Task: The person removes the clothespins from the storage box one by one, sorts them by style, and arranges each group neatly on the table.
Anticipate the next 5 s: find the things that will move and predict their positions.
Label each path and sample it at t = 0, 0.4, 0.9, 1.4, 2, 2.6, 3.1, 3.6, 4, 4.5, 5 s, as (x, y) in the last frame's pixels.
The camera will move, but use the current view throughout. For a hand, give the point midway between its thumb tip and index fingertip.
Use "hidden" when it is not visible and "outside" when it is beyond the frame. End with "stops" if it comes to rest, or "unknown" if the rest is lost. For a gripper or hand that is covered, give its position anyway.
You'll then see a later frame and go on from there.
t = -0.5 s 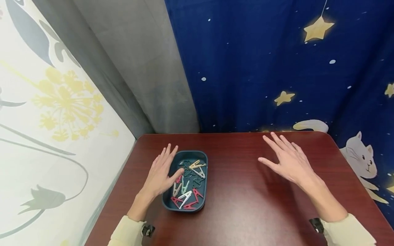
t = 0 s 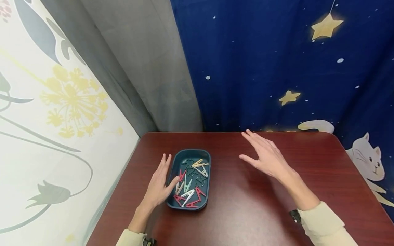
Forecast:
red clothespin: (182, 176) (182, 176) (182, 176) (182, 176) (182, 176) (183, 175) (182, 175) (179, 173) (178, 167) (180, 155) (192, 143)
right hand: (238, 145) (216, 150) (196, 157) (184, 159) (179, 167) (179, 171) (179, 171) (177, 169) (177, 164) (179, 156) (191, 144)

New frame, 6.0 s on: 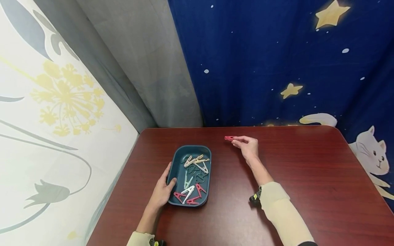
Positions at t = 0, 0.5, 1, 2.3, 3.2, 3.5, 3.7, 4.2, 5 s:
red clothespin: (230, 138) (231, 147) stops
right hand: (230, 139) (231, 149) (231, 149) (231, 150) (229, 139) (217, 133) (204, 136) (179, 165) (177, 194)

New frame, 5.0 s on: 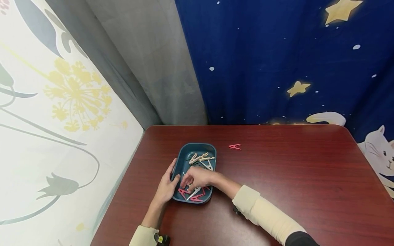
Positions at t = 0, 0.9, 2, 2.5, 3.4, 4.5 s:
red clothespin: (183, 193) (183, 193) (183, 194) (181, 190) (180, 172) (185, 163)
right hand: (181, 191) (182, 195) (182, 193) (179, 188) (177, 169) (185, 160)

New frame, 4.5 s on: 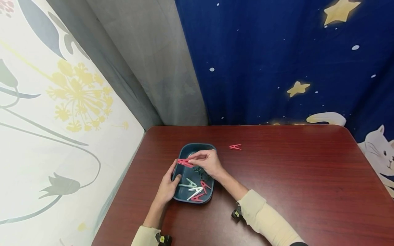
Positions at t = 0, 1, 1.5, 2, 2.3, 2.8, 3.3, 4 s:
red clothespin: (185, 163) (226, 147) (232, 152) (234, 158) stops
right hand: (185, 160) (227, 145) (234, 150) (237, 156) (237, 157) (237, 156) (238, 156) (238, 151)

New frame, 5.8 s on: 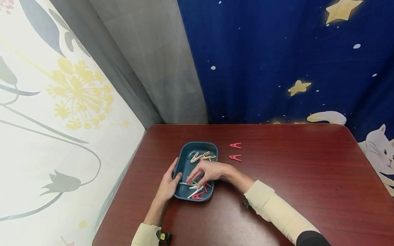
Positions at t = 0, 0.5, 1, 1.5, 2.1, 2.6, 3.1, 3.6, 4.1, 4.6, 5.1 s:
red clothespin: (198, 196) (198, 196) (198, 197) (199, 197) (196, 193) (190, 173) (206, 150) (230, 151) (238, 157) (238, 165) (238, 172)
right hand: (188, 186) (194, 192) (196, 194) (198, 196) (192, 191) (188, 171) (205, 148) (229, 147) (238, 154) (239, 162) (239, 167)

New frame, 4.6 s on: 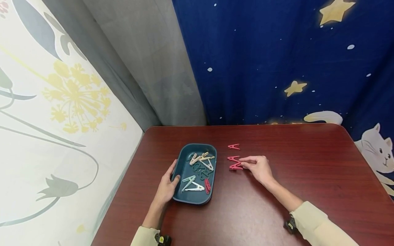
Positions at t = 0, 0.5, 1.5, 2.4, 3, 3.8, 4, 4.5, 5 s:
red clothespin: (236, 166) (236, 172) (234, 173) (233, 174) (233, 174) (233, 174) (233, 174) hidden hidden
right hand: (237, 162) (237, 168) (236, 171) (238, 163) (215, 139) (194, 181) (196, 183) (201, 188) (204, 192)

